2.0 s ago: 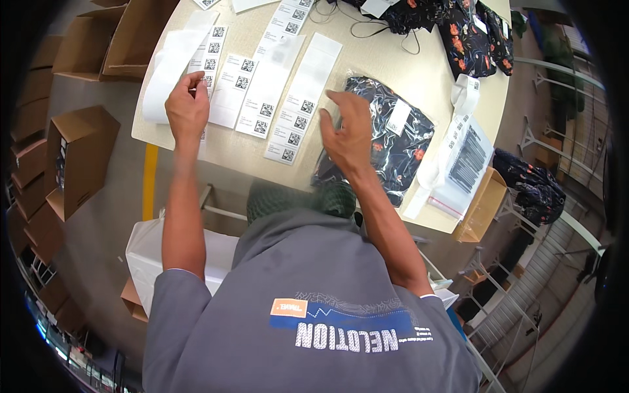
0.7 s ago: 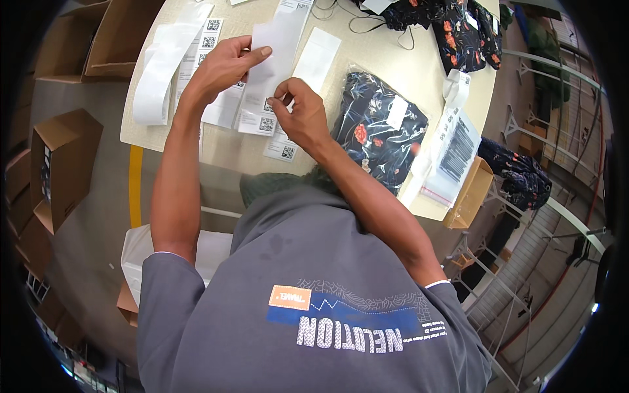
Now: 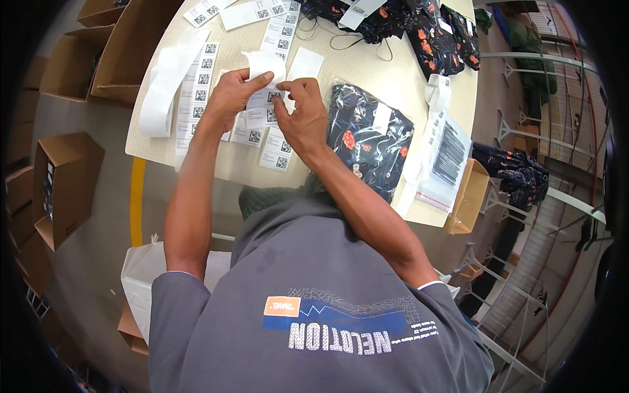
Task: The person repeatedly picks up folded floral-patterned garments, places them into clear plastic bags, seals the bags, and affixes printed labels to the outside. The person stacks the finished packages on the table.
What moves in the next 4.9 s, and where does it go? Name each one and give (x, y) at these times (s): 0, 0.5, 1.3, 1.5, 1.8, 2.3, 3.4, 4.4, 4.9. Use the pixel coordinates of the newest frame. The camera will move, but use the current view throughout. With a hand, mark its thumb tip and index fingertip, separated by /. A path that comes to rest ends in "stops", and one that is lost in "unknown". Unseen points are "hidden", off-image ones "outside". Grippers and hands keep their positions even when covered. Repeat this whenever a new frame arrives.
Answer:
long white QR label strip: (268, 72) (268, 77) (269, 54) (267, 65) stops
small QR code sticker: (268, 96) (269, 98) (407, 201) (398, 200) (380, 195) (380, 189) (375, 189) (395, 198) hidden
floral garment in sealed bag: (369, 138) (369, 138) (369, 138) (369, 138) (369, 138) (369, 138) (363, 148) (371, 150) outside
left hand: (271, 76)/(270, 81) (273, 73)/(271, 84) (278, 20)/(263, 23) (270, 32)/(247, 13) (360, 163)/(367, 148) (361, 198)/(373, 189) (326, 148)/(298, 132) (352, 152)/(352, 135) unknown
right hand: (278, 101)/(282, 88) (282, 100)/(284, 96) (413, 206)/(419, 201) (407, 207)/(410, 199) (392, 202)/(392, 191) (391, 195)/(389, 182) (384, 184)/(380, 185) (406, 197)/(402, 196) (414, 168)/(397, 171)

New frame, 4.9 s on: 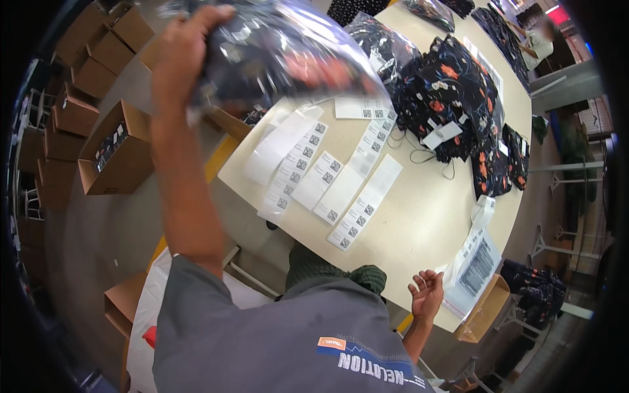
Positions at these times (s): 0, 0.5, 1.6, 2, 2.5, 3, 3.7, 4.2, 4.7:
folded black floral garment: (491, 165) (491, 165) (486, 167) (482, 181) (444, 217) (413, 226) (428, 237) (440, 240) (448, 249)
curled white QR label strip: (472, 236) (472, 236) (472, 236) (472, 236) (472, 241) (469, 243) (475, 267) stops
left hand: (222, 14)/(224, 16) (174, 108)/(166, 117) (471, 155)/(459, 153) (454, 168)/(443, 162) (397, 223)/(391, 212) (371, 201)/(373, 190) (430, 192)/(446, 188) (426, 259)/(441, 257) (432, 256)/(446, 255)
right hand: (444, 273)/(430, 273) (440, 283)/(430, 283) (459, 202)/(460, 199) (471, 211)/(465, 205) (467, 215)/(458, 215) (443, 242)/(455, 235) (424, 266)/(427, 263) (426, 277)/(423, 277) (423, 255)/(427, 249)

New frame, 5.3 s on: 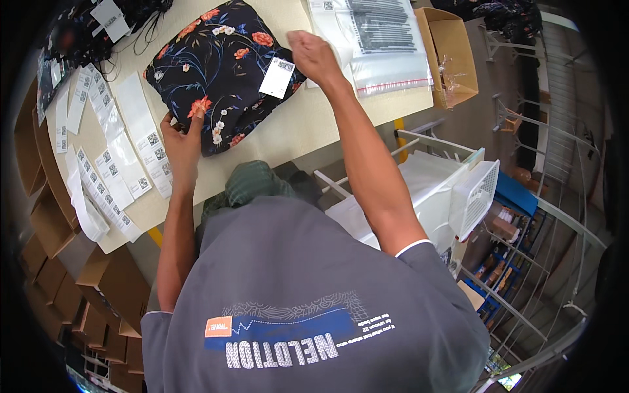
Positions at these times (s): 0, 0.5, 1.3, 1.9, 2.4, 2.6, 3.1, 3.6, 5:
clear self-seal plastic bag: (385, 34) (385, 34) (384, 36) (378, 37) (395, 20) outside (218, 10) (219, 44) (199, 1)
left hand: (200, 111)/(173, 113) (191, 116)/(172, 106) (191, 115)/(178, 109) (183, 113)/(158, 105) outside outside (122, 62)/(106, 44) (275, 101)/(271, 90) (182, 52)/(173, 36)
right hand: (292, 34)/(294, 44) (291, 61)/(292, 82) (374, 68)/(376, 63) (431, 22)/(432, 30) outside outside (269, 17)/outside (240, 54)/(246, 53) (238, 20)/(240, 17)

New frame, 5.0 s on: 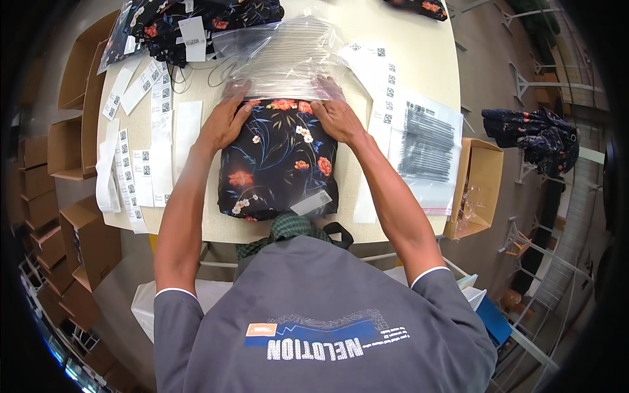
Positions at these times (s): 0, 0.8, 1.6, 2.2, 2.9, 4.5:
folded black floral garment: (279, 157) (271, 170) (275, 175) stops
clear self-seal plastic bag: (283, 61) (273, 146) (277, 154) (276, 152) (275, 148) (278, 165)
left hand: (249, 107)/(248, 84) (256, 221)/(251, 187) (274, 221)/(298, 205) (270, 219)/(273, 185) (277, 212)/(273, 191) (228, 230)/(228, 222)
right hand: (308, 104)/(312, 94) (319, 211)/(309, 183) (323, 229)/(321, 220) (307, 197)/(309, 187) (318, 200)/(326, 188) (340, 208)/(342, 210)

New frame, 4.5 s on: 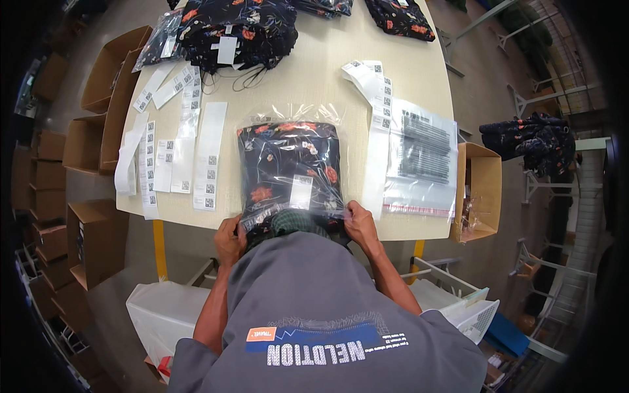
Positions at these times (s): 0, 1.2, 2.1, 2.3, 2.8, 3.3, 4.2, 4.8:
folded black floral garment: (290, 172) (308, 125) (297, 119) (297, 120) (300, 121) (295, 134) stops
clear self-seal plastic bag: (290, 165) (315, 129) (296, 126) (297, 130) (299, 131) (294, 131) (296, 140) (269, 135)
thin red-printed adhesive liner: hidden hidden (292, 188) (291, 190) (281, 192) (302, 193) (449, 232) (504, 202)
left hand: (239, 224)/(239, 216) (207, 130)/(223, 122) (250, 171)/(237, 159) (241, 178)/(237, 178) (239, 190)/(243, 194) (242, 195)/(249, 193) (235, 190)/(238, 198) (211, 193)/(214, 200)
right hand: (346, 209)/(349, 212) (409, 60)/(412, 74) (341, 167)/(353, 155) (344, 178)/(345, 174) (308, 180)/(308, 171) (247, 192)/(246, 189) (462, 240)/(462, 242) (519, 190)/(519, 191)

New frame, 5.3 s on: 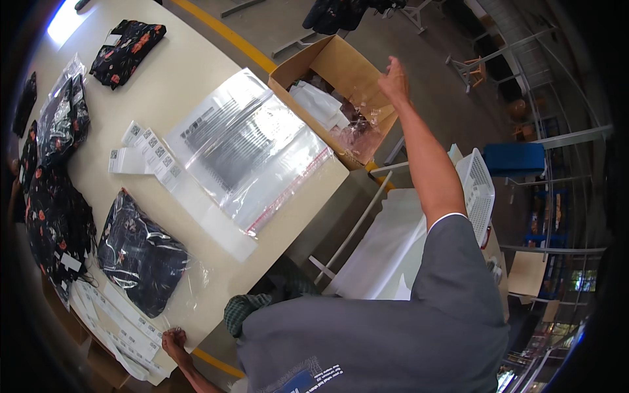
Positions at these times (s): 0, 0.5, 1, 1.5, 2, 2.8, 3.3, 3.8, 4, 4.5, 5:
folded black floral garment: (142, 253) (142, 253) (142, 253) (142, 253) (142, 253) (142, 253) (142, 253) (154, 259) (156, 258) stops
clear self-seal plastic bag: (149, 257) (154, 252) (156, 261) (157, 272) (153, 271) (156, 269) (156, 266) (155, 261) (158, 259) stops
left hand: (166, 332)/(174, 332) (168, 322)/(174, 319) (168, 320)/(174, 319) (173, 330)/(171, 325) (167, 324)/(166, 322) (160, 319)/(162, 318) (165, 319)/(166, 317) (162, 315)/(164, 313) (164, 312)/(165, 311) (163, 309)/(166, 308) (165, 309)/(160, 306)
right hand: (382, 71)/(389, 56) (216, 241)/(216, 227) (219, 246)/(223, 246) (222, 255)/(216, 252) (219, 254)/(215, 252) (213, 249)/(216, 249) (216, 245)/(218, 246) (214, 242)/(219, 243) (213, 241)/(218, 241) (212, 242)/(215, 239) (210, 243)/(213, 237)

